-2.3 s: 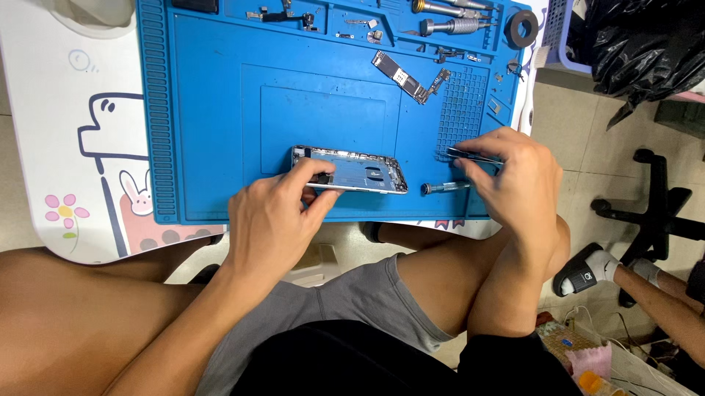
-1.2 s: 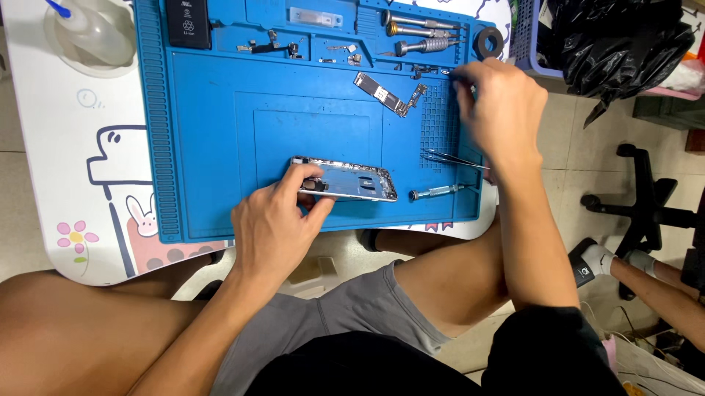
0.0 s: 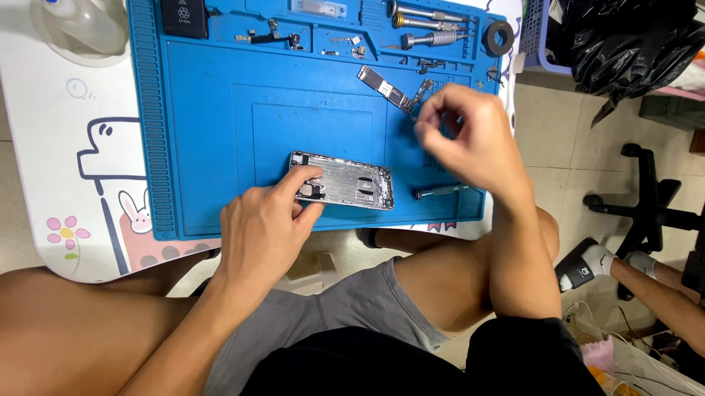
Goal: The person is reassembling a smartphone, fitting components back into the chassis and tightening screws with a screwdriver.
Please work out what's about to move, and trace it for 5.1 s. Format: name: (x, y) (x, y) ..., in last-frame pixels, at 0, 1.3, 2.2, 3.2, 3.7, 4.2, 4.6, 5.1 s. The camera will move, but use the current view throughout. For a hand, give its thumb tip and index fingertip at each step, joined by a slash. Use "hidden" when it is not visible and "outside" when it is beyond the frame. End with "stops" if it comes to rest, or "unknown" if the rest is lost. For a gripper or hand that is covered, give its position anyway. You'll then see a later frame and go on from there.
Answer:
silver smartphone chassis: (342, 181) (328, 178) (331, 142) (339, 145) (342, 151) (341, 151) (350, 159) (347, 159)
tiny metal bracket: (418, 125) (366, 174) (413, 143) (389, 154) (373, 167) (384, 163) (381, 165) (378, 172)
left hand: (315, 208)/(318, 183) (299, 179)/(314, 173) (297, 168)/(293, 154) (296, 172)/(289, 160) (296, 174)/(291, 158) (295, 173)/(292, 156) (321, 199)/(305, 159) (301, 181)/(301, 155)
right hand: (427, 125)/(423, 126) (373, 176)/(384, 181) (417, 139)/(422, 144) (394, 151)/(398, 154) (382, 151)/(379, 164) (389, 154)/(396, 154) (383, 157)/(395, 162) (384, 165)/(391, 168)

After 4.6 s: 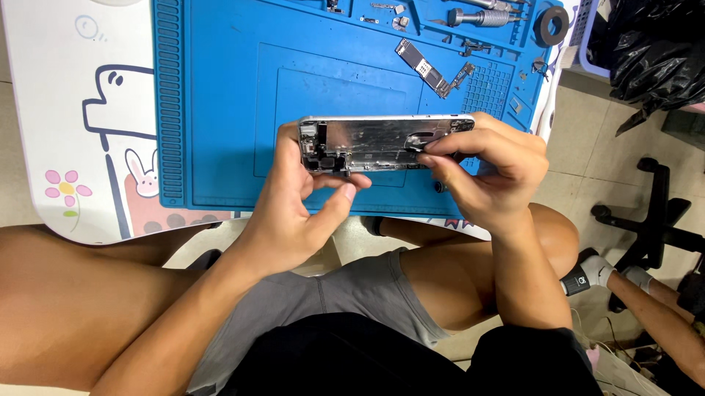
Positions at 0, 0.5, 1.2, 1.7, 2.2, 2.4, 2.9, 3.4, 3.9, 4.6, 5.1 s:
silver smartphone chassis: (386, 143) (384, 143) (381, 151) (380, 152) (381, 152) (379, 151) (382, 146) (381, 149) (371, 158) (367, 165) (368, 166)
tiny metal bracket: (418, 153) (415, 161) (364, 173) hidden hidden hidden hidden hidden hidden hidden hidden
left hand: (349, 184)/(337, 138) (333, 162)/(334, 133) (346, 167)/(349, 147) (349, 170)/(350, 158) (349, 169)/(350, 155) (349, 166)/(351, 153) (344, 163)/(346, 140) (348, 169)/(344, 141) (351, 171)/(338, 146) (349, 170)/(332, 157) (353, 168)/(334, 160)
right hand: (422, 145)/(435, 152) (422, 154)/(430, 159) (372, 171)/(372, 174) (369, 159)/(367, 176) (372, 161)/(368, 174) (376, 163)/(364, 174) (375, 178)/(371, 165) (384, 164)/(388, 161) (384, 162)/(383, 170) (380, 169)/(381, 177) (381, 168)/(383, 177)

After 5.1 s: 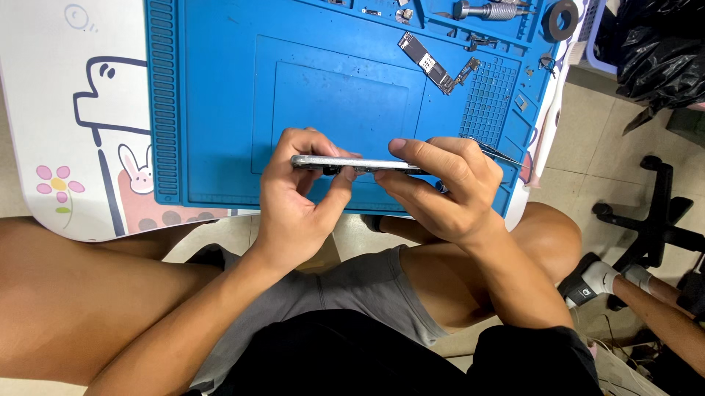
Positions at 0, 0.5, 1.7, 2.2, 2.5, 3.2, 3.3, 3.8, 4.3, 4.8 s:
silver smartphone chassis: (369, 165) (372, 158) (359, 151) (355, 149) (355, 150) (356, 151) (356, 152) (352, 154) stops
left hand: (353, 167)/(334, 158) (352, 161)/(336, 150) (332, 158)/(322, 150) (330, 161)/(325, 143) (329, 162)/(325, 144) (330, 162)/(325, 146) (330, 161)/(324, 147) (327, 159)/(323, 146) (325, 164)/(323, 142) (325, 163)/(321, 134)
right hand: (382, 167)/(384, 177) (384, 157)/(389, 165) (377, 154)/(382, 165) (375, 153)/(381, 164) (374, 152)/(381, 164) (369, 151)/(365, 162) (369, 150)/(360, 162) (363, 145)/(352, 164) (354, 149)/(350, 162) (351, 155)/(349, 162)

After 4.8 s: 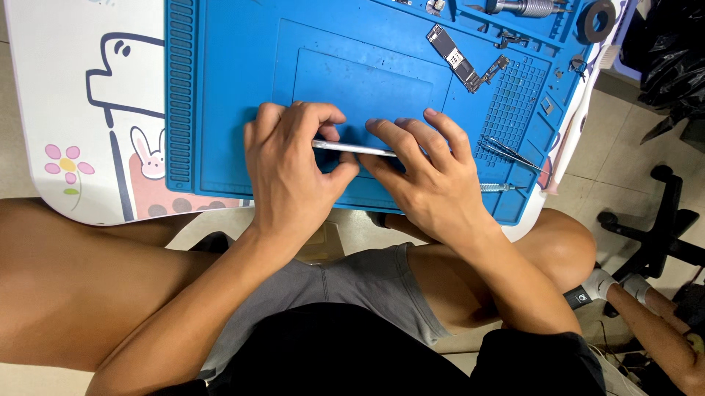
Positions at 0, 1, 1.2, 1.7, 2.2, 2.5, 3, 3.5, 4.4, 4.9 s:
silver smartphone chassis: (372, 152) (372, 150) (373, 149) (372, 150) (376, 146) (376, 145) (381, 145) stops
light blue precision screwdriver: (489, 187) (489, 187) (489, 187) (489, 187) (489, 187) (475, 182) (663, 74) (636, 31) (616, 27) (545, 118)
left hand: (342, 155)/(341, 126) (349, 157)/(332, 117) (348, 158)/(333, 116) (345, 155)/(336, 121) (341, 152)/(346, 118) (345, 149)/(346, 111) (356, 151)/(338, 90) (355, 151)/(335, 90) stops
right hand: (370, 148)/(367, 156) (377, 151)/(368, 158) (383, 150)/(369, 155) (381, 157)/(371, 165) (541, 152)/(538, 157) (488, 186)/(475, 176) outside (641, 37)/outside (623, 28)/outside (597, 114)/(651, 82)

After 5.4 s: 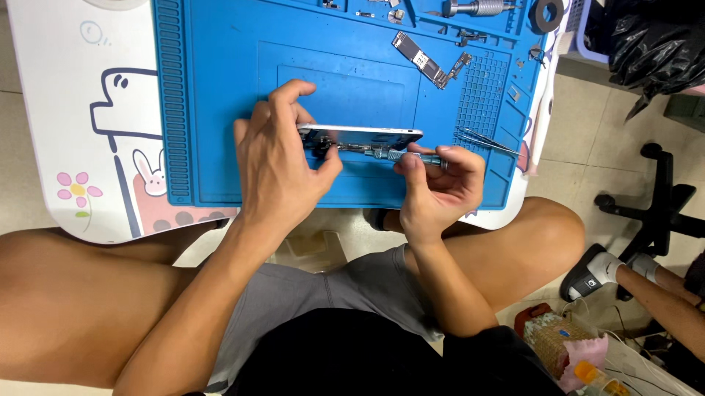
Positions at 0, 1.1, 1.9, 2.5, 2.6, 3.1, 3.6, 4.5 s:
light blue precision screwdriver: (397, 155) (389, 152) (389, 154) (385, 159) (385, 159) (382, 170) (371, 178) (369, 180)
right hand: (415, 155)/(441, 156) (407, 147)/(429, 150) (405, 153)/(430, 156) (395, 160)/(420, 164) (394, 161)/(419, 165) (386, 175)/(405, 185) (367, 194)/(384, 203) (366, 197)/(379, 204)

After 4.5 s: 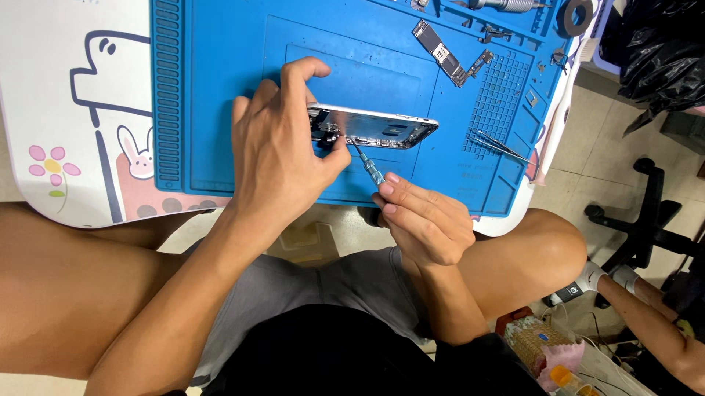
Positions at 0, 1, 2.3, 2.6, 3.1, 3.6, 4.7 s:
silver smartphone chassis: (370, 126) (371, 126) (371, 127) (371, 127) (366, 110) stops
light blue precision screwdriver: (379, 179) (374, 180) (371, 184) (431, 164) (438, 151) (442, 160) (468, 199)
left hand: (337, 130)/(321, 76) (339, 127)/(322, 78) (338, 132)/(322, 79) (341, 124)/(312, 63) (342, 135)/(326, 73) (366, 148)/(347, 116) (407, 209)/(402, 201)
right hand: (373, 197)/(387, 205) (378, 208)/(380, 209) (381, 215)/(375, 217) (444, 166)/(469, 154) (449, 151)/(475, 135) (453, 159)/(482, 144) (466, 200)/(535, 172)

